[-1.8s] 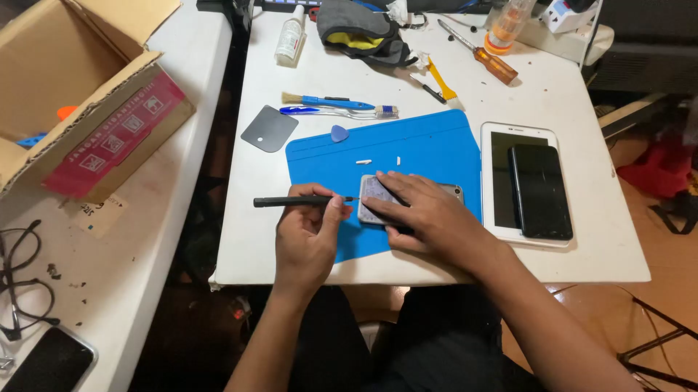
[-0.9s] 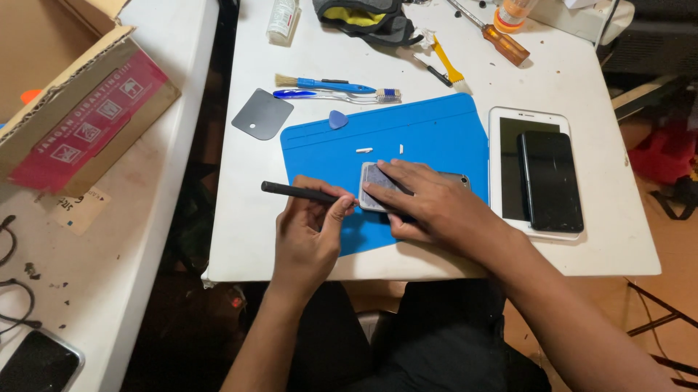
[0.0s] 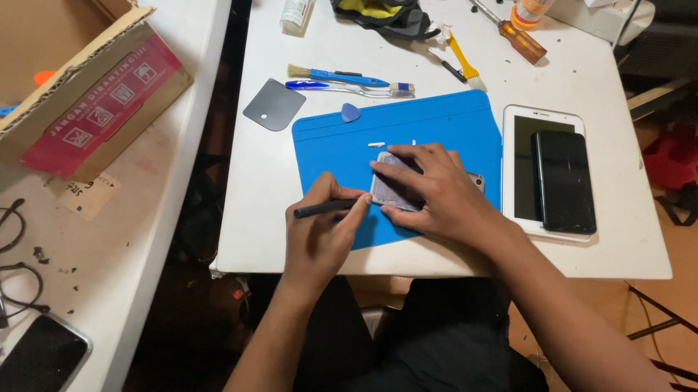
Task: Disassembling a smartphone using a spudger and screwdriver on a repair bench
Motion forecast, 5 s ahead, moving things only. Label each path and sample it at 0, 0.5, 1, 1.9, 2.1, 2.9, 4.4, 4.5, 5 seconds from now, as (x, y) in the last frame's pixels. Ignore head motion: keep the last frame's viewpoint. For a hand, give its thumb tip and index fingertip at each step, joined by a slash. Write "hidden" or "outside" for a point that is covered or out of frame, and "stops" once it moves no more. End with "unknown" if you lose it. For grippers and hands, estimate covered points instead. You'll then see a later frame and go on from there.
silver smartphone with worn gray face: (425, 185) (422, 187) (414, 182) (434, 195) (431, 194) (429, 199) (424, 198) (427, 199) (431, 196)
black precision screwdriver: (330, 207) (329, 185) (333, 217) hidden hidden hidden hidden hidden (328, 135)
left hand: (367, 193)/(351, 201) (381, 190)/(360, 190) (324, 226)/(362, 182) (379, 174)/(392, 163) (380, 174)/(389, 165) (377, 177)/(385, 175) (365, 160)/(374, 160) (353, 146)/(357, 139) (337, 69)/(348, 63)
right hand: (386, 208)/(374, 165) (382, 210)/(369, 169) (387, 200)/(377, 162) (400, 144)/(398, 138) (398, 148)/(395, 143) (396, 155)/(394, 150) (388, 173)/(390, 152) (389, 185)/(391, 153) (393, 177)/(398, 150)

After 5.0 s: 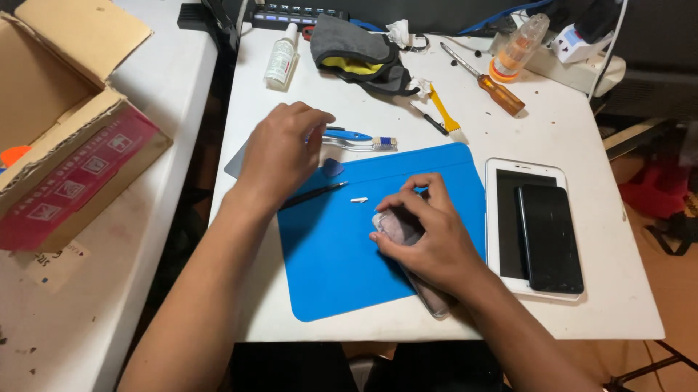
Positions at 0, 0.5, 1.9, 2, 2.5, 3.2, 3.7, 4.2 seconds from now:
silver smartphone with worn gray face: (414, 258) (476, 239) (448, 186) (451, 174) (396, 226) (438, 240) (447, 224) (454, 242)
blue triangular opening pick: (332, 168) (334, 169) hidden hidden hidden (373, 189) (392, 185) (415, 209)
left hand: (318, 129)/(329, 123) (343, 177)/(332, 170) (393, 184)/(417, 166) (414, 223)/(424, 168) (388, 225)/(403, 220) (397, 197)/(395, 203) (395, 194)/(409, 185) (416, 219)/(418, 222)
right hand: (376, 237)/(379, 210) (478, 197)/(460, 176) (523, 160)/(498, 162) (519, 161)/(500, 164) (403, 246)/(399, 170) (409, 246)/(458, 182) (432, 221)/(482, 170) (476, 208)/(470, 173)

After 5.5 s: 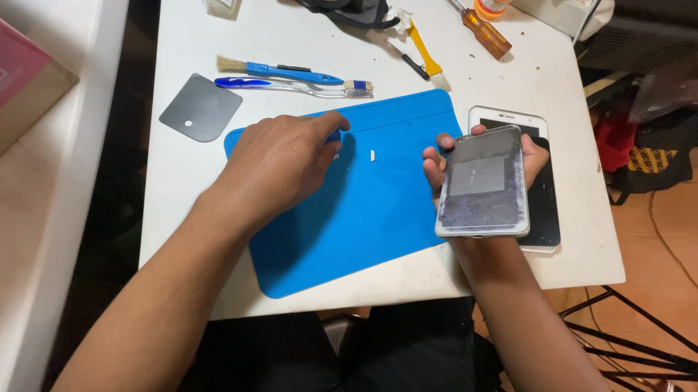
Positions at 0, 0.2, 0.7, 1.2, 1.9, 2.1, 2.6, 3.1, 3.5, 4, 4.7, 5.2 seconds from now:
silver smartphone with worn gray face: (482, 182) (484, 182) (479, 182) (465, 175) (444, 193) (433, 207) (402, 217) (392, 215) (383, 212) (370, 202) (375, 201) (388, 195)
small black pry tool with metal tip: (410, 63) (410, 63) (410, 63) (410, 63) (410, 63) (410, 63) (410, 63) (408, 74) (385, 80) (293, 231) (337, 232) (303, 215)
left hand: (337, 145)/(346, 125) (336, 146)/(344, 117) (332, 137)/(334, 132) (327, 128)/(329, 107) (306, 133)/(321, 123) (251, 76)/(265, 67) (378, 87)/(390, 91) (390, 75)/(404, 69) (389, 102)/(392, 72) (322, 230)/(304, 221) (340, 245)/(338, 238) (315, 217)/(316, 205)
right hand: (527, 135)/(477, 131) (528, 137)/(477, 132) (526, 136)/(480, 132) (531, 142)/(494, 134) (471, 169)/(494, 168) (434, 227)/(478, 199) (393, 254)/(425, 203) (379, 252)/(414, 191) (376, 247)/(396, 190) (367, 233)/(361, 193) (378, 224)/(368, 186) (405, 216)/(384, 186)

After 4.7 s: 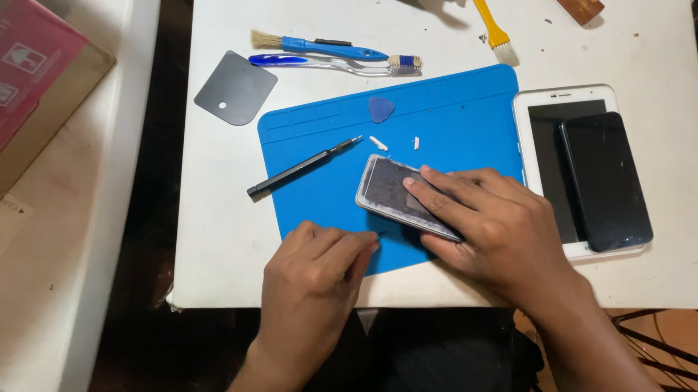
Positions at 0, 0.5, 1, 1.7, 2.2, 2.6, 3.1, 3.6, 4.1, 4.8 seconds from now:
silver smartphone with worn gray face: (418, 200) (433, 196) (453, 215) (425, 233) (423, 228) (423, 217) (422, 221) (423, 221) (427, 216) (429, 220)
small black pry tool with metal tip: (373, 237) (335, 222) (341, 245) (339, 241) (338, 239) (316, 231) (472, 275) (483, 272) (494, 269) hidden
left hand: (375, 248)/(373, 240) (349, 219)/(352, 206) (383, 236)/(383, 212) (351, 244)/(358, 229) (349, 239)/(354, 223) (326, 235)/(329, 218) (469, 283)/(471, 265) (477, 272)/(474, 279) (489, 268)/(483, 264) (451, 276)/(459, 269)
right hand: (420, 225)/(410, 183) (452, 220)/(430, 186) (466, 231)/(458, 210) (440, 252)/(422, 231) (431, 257)/(421, 224) (433, 248)/(441, 218) (439, 248)/(441, 223) (447, 243)/(443, 224) (453, 238)/(453, 203) (469, 259)/(453, 233)

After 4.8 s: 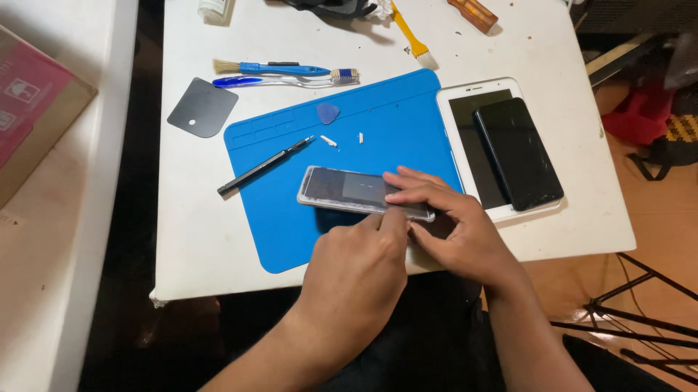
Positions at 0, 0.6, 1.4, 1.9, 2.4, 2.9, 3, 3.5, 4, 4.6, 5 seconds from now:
silver smartphone with worn gray face: (366, 194) (369, 202) (363, 196) (362, 194) (362, 191) (363, 193) (361, 191) (364, 190) (368, 187) (363, 177) (364, 178)
left hand: (391, 238)/(397, 232) (368, 265)/(392, 200) (377, 238)/(387, 206) (384, 234)/(385, 203) (386, 229)/(386, 203) (391, 228)/(392, 199) (395, 226)/(391, 200) (397, 230)/(391, 198) (384, 232)/(389, 200) (365, 234)/(388, 199) (367, 232)/(388, 198)
right hand: (403, 222)/(386, 202) (398, 251)/(382, 211) (397, 241)/(379, 208) (395, 238)/(381, 207) (392, 231)/(380, 206) (394, 230)/(386, 202) (396, 224)/(386, 201) (407, 229)/(389, 201) (397, 233)/(393, 166) stops

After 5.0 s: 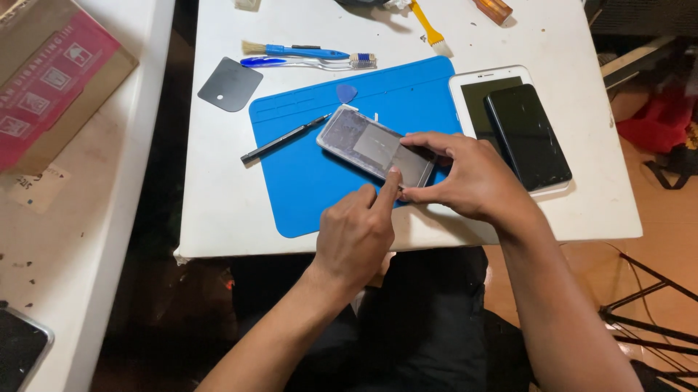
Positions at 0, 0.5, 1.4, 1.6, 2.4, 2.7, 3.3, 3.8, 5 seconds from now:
silver smartphone with worn gray face: (376, 149) (376, 146) (377, 149) (376, 149) (381, 141) (381, 138) (382, 140) (388, 138) (396, 137)
small black pry tool with metal tip: hidden hidden hidden hidden (395, 181) (399, 188) (405, 201) (384, 185) (319, 160)
left hand: (376, 202)/(398, 169) (376, 196)/(394, 169) (399, 187)/(392, 201) (400, 183)/(392, 199) (388, 190)/(397, 175) (393, 187)/(401, 184) (416, 178)/(417, 181) (395, 180)/(398, 183) (345, 91)/(349, 85)
right hand: (405, 199)/(404, 145) (400, 196)/(401, 144) (405, 193)/(398, 157) (402, 191)/(400, 156) (407, 176)/(404, 149) (409, 174)/(404, 151) (413, 172)/(406, 152) (416, 164)/(414, 144) (424, 165)/(426, 142)

